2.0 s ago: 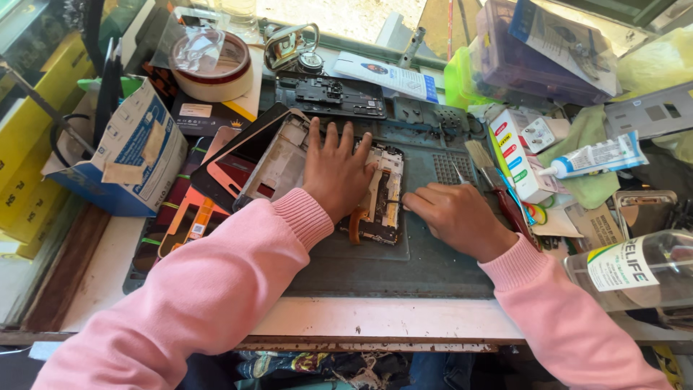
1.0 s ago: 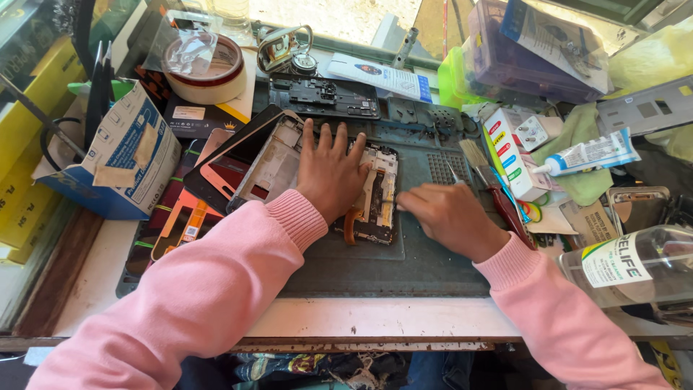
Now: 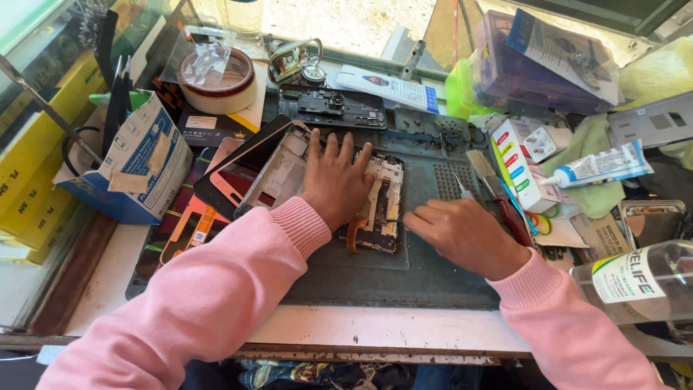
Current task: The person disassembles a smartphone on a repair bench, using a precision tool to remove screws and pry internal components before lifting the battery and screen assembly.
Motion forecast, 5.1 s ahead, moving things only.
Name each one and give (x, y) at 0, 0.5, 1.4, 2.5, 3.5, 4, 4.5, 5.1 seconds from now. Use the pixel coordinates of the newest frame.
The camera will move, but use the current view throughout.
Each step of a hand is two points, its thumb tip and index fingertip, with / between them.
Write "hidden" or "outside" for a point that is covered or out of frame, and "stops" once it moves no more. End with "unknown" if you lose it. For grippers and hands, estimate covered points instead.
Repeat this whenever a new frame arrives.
thin metal precision tool: (401, 221) (397, 218) (396, 214) (411, 193) (416, 170) (420, 173) (422, 167) (429, 163)
left hand: (373, 172)/(367, 140) (373, 172)/(368, 139) (373, 170)/(368, 138) (380, 199)/(395, 191) (409, 250)/(405, 245) (418, 248)/(404, 237) (426, 255)/(442, 233) (413, 223)/(408, 198)
right hand: (428, 229)/(423, 225) (423, 225)/(411, 220) (421, 223)/(408, 215) (422, 203)/(424, 198) (421, 178)/(434, 180) (424, 181)/(439, 184) (428, 176)/(435, 180) (435, 173)/(436, 177)

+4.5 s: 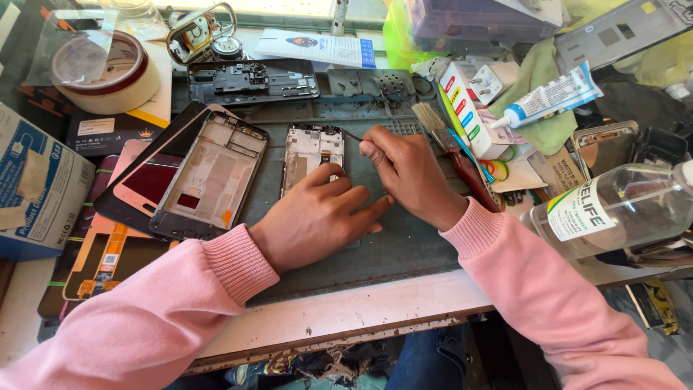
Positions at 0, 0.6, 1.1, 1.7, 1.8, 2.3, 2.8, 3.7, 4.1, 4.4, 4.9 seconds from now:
thin metal precision tool: (355, 136) (362, 130) (343, 171) (355, 173) (356, 174) (350, 184) (353, 178) (357, 172) (353, 179) (349, 200) (355, 184)
opened smartphone chassis with orange flex cable: (313, 168) (313, 168) (312, 179) (310, 181) stops
left hand: (371, 232)/(385, 205) (353, 200)/(345, 173) (311, 258)/(307, 140) stops
right hand: (362, 146)/(372, 148) (369, 141)/(372, 145) (355, 177)/(362, 171) (369, 174)/(365, 174) (375, 175)/(369, 177) (375, 176)/(359, 176) (375, 182)/(363, 178) (379, 182)/(365, 183) (380, 188)/(365, 190) (381, 188)/(366, 189) (381, 192)/(367, 198)

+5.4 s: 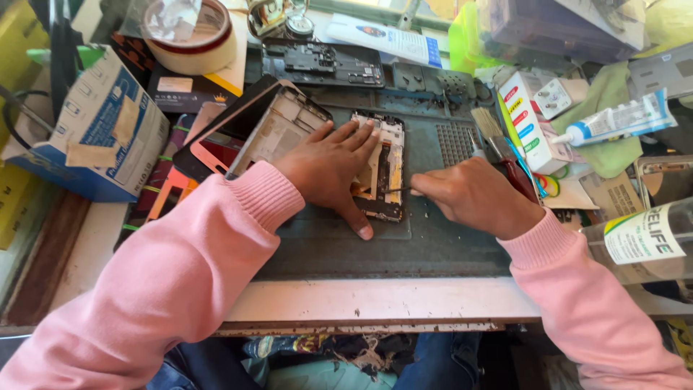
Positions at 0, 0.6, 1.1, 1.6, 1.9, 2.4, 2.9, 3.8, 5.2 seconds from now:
thin metal precision tool: (405, 190) (402, 193) (404, 193) (422, 150) (417, 162) (446, 118) (415, 175) (401, 194) (404, 191)
left hand: (362, 241)/(373, 129) (362, 243)/(373, 132) (362, 241)/(373, 129) (387, 179)/(389, 141) (391, 163)/(399, 159) (413, 207)/(414, 194) (378, 161)/(370, 136) (363, 167)/(350, 146) (385, 182)/(357, 153)
right hand: (429, 187)/(424, 187) (431, 189)/(424, 189) (427, 188)/(416, 189) (442, 161)/(440, 153) (437, 169)/(436, 164) (450, 127)/(457, 128) (425, 178)/(426, 170) (421, 201)/(419, 195) (415, 196)/(426, 196)

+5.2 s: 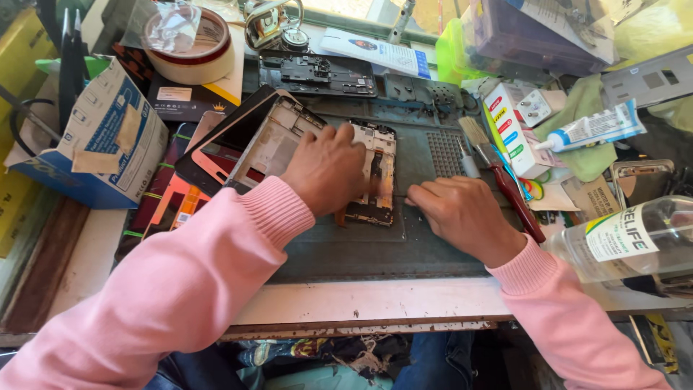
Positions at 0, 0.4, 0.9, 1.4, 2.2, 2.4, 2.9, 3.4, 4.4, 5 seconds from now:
thin metal precision tool: (402, 197) (402, 202) (398, 202) (397, 199) (398, 199) (400, 200) (398, 202) (405, 192) (438, 154) (402, 196)
left hand: (383, 189)/(355, 161) (379, 240)/(353, 160) (379, 238)/(351, 157) (377, 241)/(350, 163) (380, 238)/(355, 167) (381, 239)/(355, 164) (382, 237)/(356, 162) (392, 199)/(374, 161) (423, 235)/(410, 219) (361, 238)/(359, 183)
right hand: (412, 202)/(423, 201) (415, 208)/(423, 204) (414, 210)/(419, 206) (421, 209)/(418, 204) (424, 210)/(419, 201) (418, 208)/(415, 201) (418, 210)/(410, 202) (420, 202)/(426, 197) (454, 165)/(460, 167) (410, 203)/(423, 199)

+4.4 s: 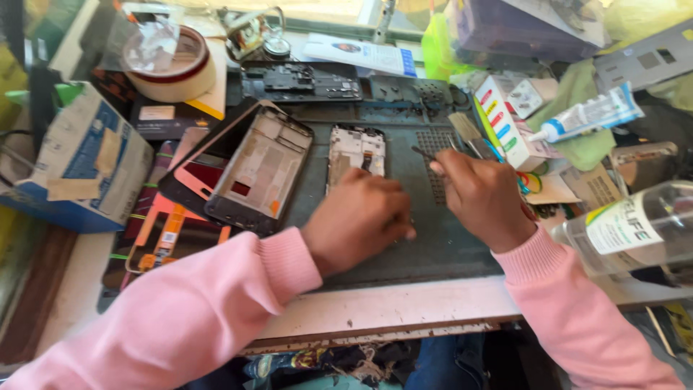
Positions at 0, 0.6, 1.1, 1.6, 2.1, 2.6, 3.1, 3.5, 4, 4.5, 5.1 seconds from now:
thin metal precision tool: (424, 154) (391, 198) (389, 194) (388, 196) (392, 201) (389, 198) (398, 190) (399, 184) (399, 178) (390, 196) (386, 186)
left hand: (413, 237)/(398, 222) (352, 243)/(347, 187) (356, 243)/(348, 191) (357, 241)/(347, 192) (356, 242)/(347, 192) (358, 242)/(347, 193) (373, 211)/(355, 188) (365, 208)/(365, 205) (369, 203)/(365, 199) (361, 229)/(347, 191) (358, 168)/(345, 175)
right hand: (441, 164)/(447, 166) (399, 205)/(412, 201) (399, 204)/(406, 200) (400, 204)/(402, 201) (406, 209)/(411, 204) (406, 208)/(403, 203) (417, 199)/(420, 193) (415, 196)/(422, 189) (410, 191)/(424, 186) (401, 203)/(411, 198) (398, 193)/(403, 189)

